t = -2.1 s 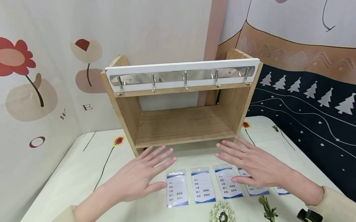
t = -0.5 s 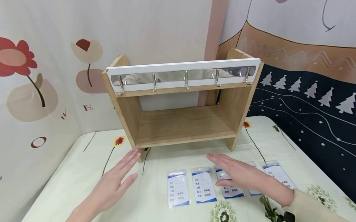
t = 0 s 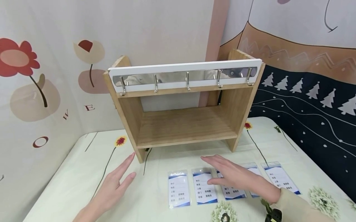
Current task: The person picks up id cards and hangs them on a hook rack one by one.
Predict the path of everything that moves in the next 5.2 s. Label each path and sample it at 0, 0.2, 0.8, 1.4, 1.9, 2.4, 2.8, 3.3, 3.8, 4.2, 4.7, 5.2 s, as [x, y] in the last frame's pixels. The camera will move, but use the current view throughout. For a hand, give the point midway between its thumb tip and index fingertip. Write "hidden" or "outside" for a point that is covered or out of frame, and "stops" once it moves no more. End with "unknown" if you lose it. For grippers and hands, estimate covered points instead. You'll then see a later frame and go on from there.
blue and white ID card in clear sleeve: [179, 189] [179, 189] [179, 189] [179, 189] [179, 189] [178, 189] [178, 189] [178, 188] [177, 181] [177, 178] [175, 167] [170, 161]
left hand: [130, 163] [129, 162] [129, 156] [133, 155] stops
right hand: [199, 170] [195, 171] [180, 174] [178, 176] [177, 178] [177, 179] [177, 178] [176, 175] [173, 167] [173, 164] [172, 155] [167, 148]

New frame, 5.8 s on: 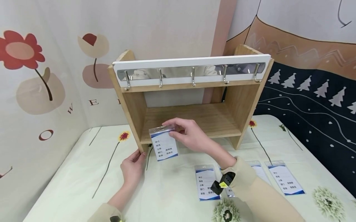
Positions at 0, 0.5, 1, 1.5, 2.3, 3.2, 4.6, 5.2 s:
blue and white ID card in clear sleeve: [164, 144] [157, 138] [155, 133] [146, 124] [131, 113] [130, 111] [132, 107] [132, 107]
right hand: [161, 131] [154, 124] [150, 117] [144, 108] [132, 97] [128, 92] [155, 110] [187, 140]

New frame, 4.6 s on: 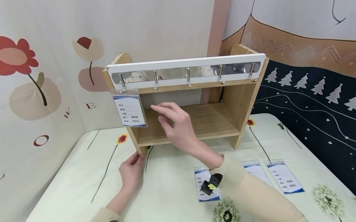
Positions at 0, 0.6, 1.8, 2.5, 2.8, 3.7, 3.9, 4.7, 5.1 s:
blue and white ID card in clear sleeve: [205, 184] [205, 184] [205, 184] [205, 184] [205, 184] [207, 182] [207, 182] [205, 177] [203, 175]
right hand: [151, 112] [184, 141] [202, 170] [202, 173] [202, 173] [202, 173] [201, 172] [199, 163] [198, 161]

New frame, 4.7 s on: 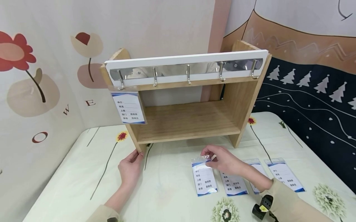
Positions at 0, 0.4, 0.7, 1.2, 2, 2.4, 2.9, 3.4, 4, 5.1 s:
blue and white ID card in clear sleeve: [204, 176] [202, 174] [200, 170] [195, 165] [187, 149] [177, 139] [172, 131] [166, 124] [162, 115] [157, 108]
right hand: [199, 161] [198, 159] [196, 156] [192, 153] [185, 136] [178, 127] [173, 117] [168, 111] [162, 100] [157, 88]

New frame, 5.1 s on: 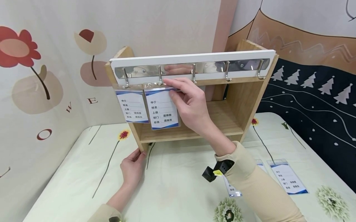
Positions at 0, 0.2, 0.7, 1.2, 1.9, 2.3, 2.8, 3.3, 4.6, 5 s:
right hand: [162, 87] [162, 87] [162, 87] [163, 87] [173, 98] [177, 112] [196, 131] [216, 139] [236, 161] [233, 168]

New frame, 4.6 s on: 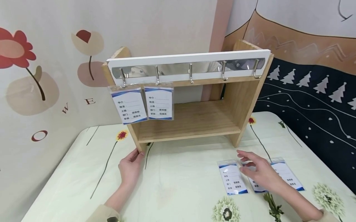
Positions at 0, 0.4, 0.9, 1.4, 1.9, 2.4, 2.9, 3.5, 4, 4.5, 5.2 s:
right hand: [233, 160] [230, 167] [228, 166] stops

